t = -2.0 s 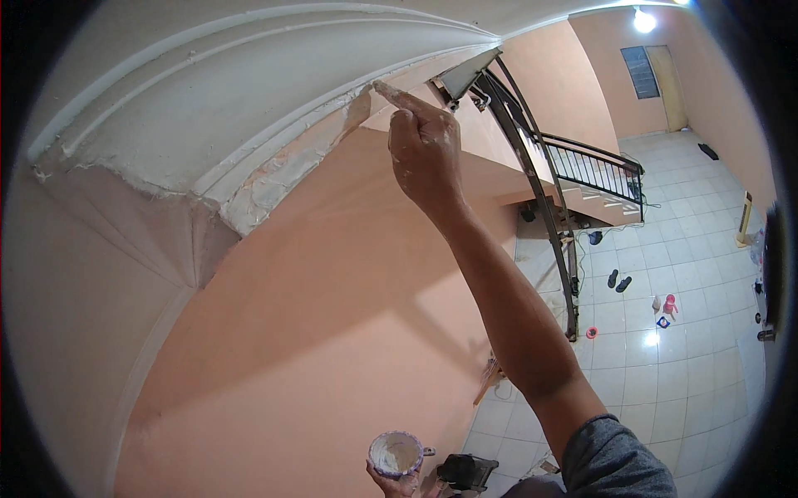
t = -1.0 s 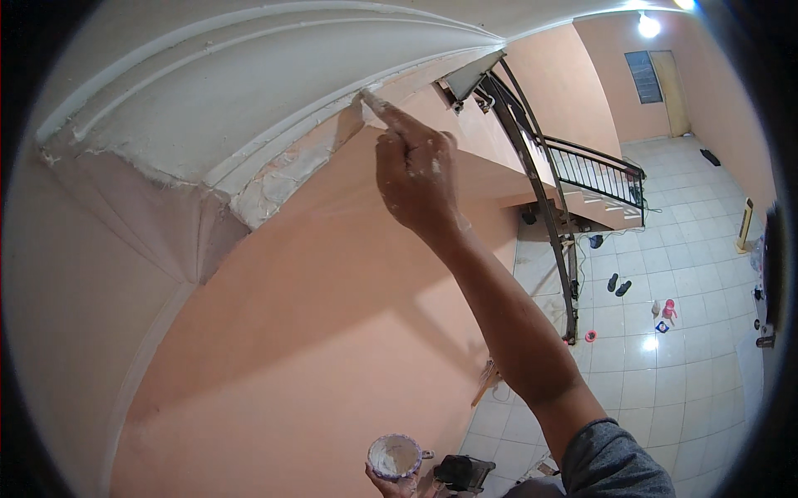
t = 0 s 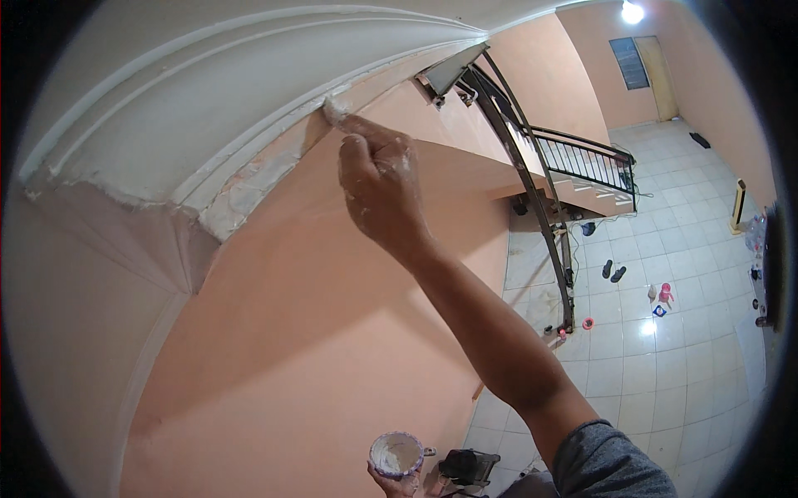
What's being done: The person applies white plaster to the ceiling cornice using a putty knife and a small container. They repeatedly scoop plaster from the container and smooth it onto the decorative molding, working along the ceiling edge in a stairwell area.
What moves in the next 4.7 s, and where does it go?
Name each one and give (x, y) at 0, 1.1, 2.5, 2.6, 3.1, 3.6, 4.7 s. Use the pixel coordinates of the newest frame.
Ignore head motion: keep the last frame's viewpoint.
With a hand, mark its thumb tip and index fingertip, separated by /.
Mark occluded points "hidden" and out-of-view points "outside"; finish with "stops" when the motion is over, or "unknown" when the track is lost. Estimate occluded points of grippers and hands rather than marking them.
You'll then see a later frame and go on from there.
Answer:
small purple plaster container: (397, 454) (390, 459) (395, 454) (395, 455) (396, 455) (395, 456) (392, 431)
metal putty knife: (429, 452) (423, 456) (428, 451) (428, 453) (429, 452) (427, 453) (431, 426)
left hand: (366, 461)/(388, 442) (360, 463)/(383, 445) (366, 459)/(387, 441) (366, 460)/(387, 441) (367, 459)/(389, 440) (366, 460)/(389, 442) (353, 439)/(380, 413)
right hand: (348, 142)/(326, 117) (332, 165)/(319, 130) (346, 150)/(333, 125) (353, 136)/(345, 113) (358, 137)/(345, 109) (345, 147)/(337, 123) (422, 362)/(396, 347)

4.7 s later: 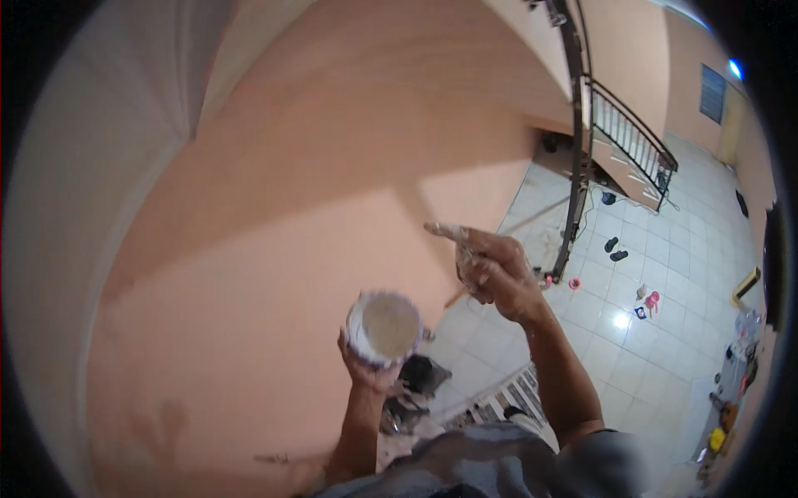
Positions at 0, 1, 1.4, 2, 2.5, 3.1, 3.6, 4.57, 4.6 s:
small purple plaster container: (384, 327) (405, 325) (406, 327) (409, 329) (406, 326) (416, 324) (409, 332) (402, 334) (402, 334)
metal putty knife: (428, 334) (373, 299) (386, 295) (467, 296) (430, 322) (415, 330) (422, 330) (433, 351) (432, 351)
left hand: (339, 328)/(375, 302) (358, 325)/(390, 308) (358, 320)/(404, 304) (364, 325)/(405, 311) (370, 328)/(401, 312) (375, 325)/(410, 311) (361, 325)/(405, 311) (355, 338)/(393, 316) (355, 339)/(394, 317)
right hand: (470, 260)/(438, 231) (488, 319)/(466, 320) (454, 332)/(449, 317) (490, 314)/(492, 298) (452, 350)/(451, 335) (437, 354)/(435, 340) (452, 353)/(445, 336) (466, 377)/(463, 358) (466, 377)/(463, 359)

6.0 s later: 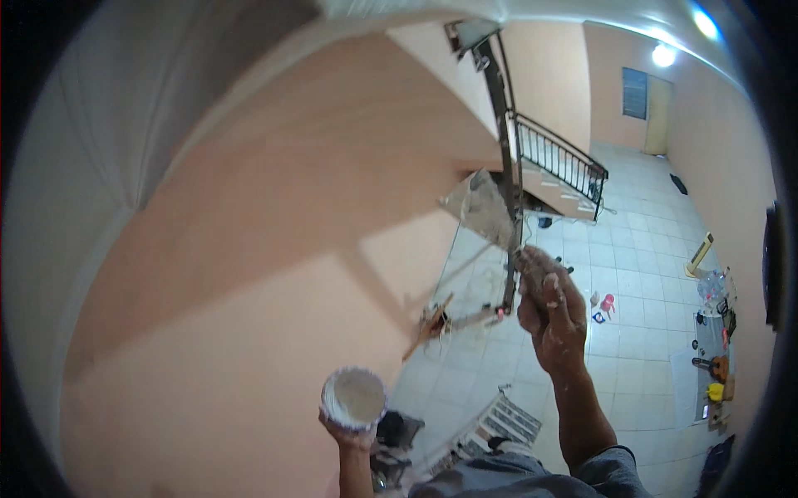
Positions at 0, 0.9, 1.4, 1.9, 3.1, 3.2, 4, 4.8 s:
metal putty knife: (499, 227) (528, 18) (512, 8) outside outside outside outside outside
right hand: (546, 276)/(526, 252) (587, 54)/(570, 53) (577, 42)/(557, 40) outside outside outside outside outside

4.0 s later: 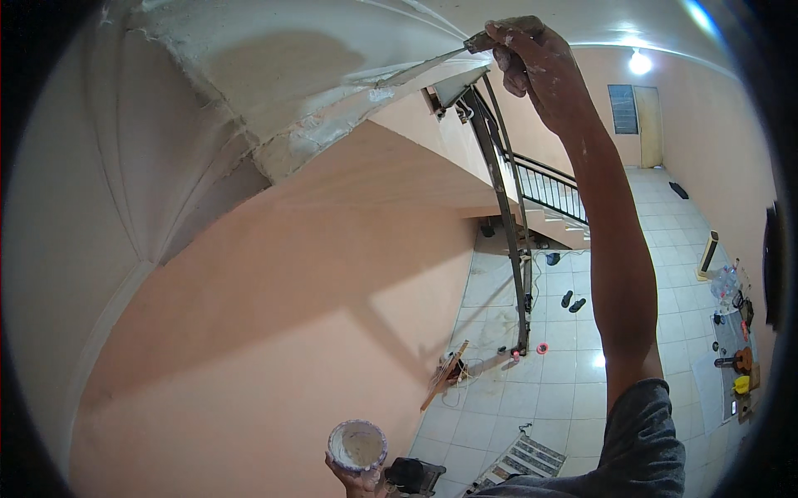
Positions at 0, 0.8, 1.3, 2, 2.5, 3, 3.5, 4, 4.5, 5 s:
small purple plaster container: (357, 446) (356, 447) (356, 449) (382, 443) (374, 447) (349, 460) stops
metal putty knife: (439, 60) (435, 47) (451, 54) (392, 409) (388, 431) (384, 451) stops
left hand: (325, 452)/(345, 432) (326, 453)/(345, 432) (326, 453)/(345, 433) (339, 448)/(372, 418) (335, 448)/(362, 426) (311, 468)/(339, 443) (313, 471)/(342, 445) stops
right hand: (497, 29)/(492, 37) (483, 3)/(491, 18) (507, 17)/(505, 28) (416, 418)/(424, 406) (424, 406)/(419, 391) (408, 137)/(390, 88) (400, 125)/(374, 93) (400, 128)/(377, 92) (404, 126)/(380, 92) (391, 129)/(366, 87)

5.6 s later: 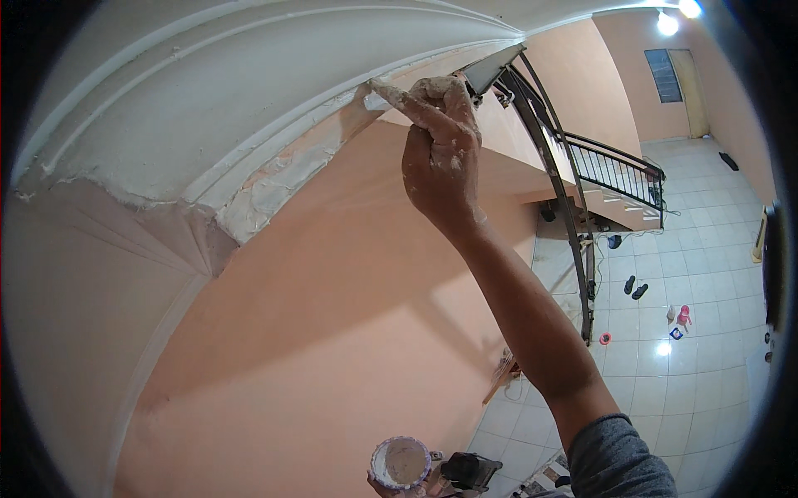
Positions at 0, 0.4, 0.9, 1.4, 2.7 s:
right hand: (421, 121)/(388, 93) (416, 117)/(386, 96) (420, 115)/(392, 97) (421, 110)/(396, 94) (394, 141)/(379, 97)

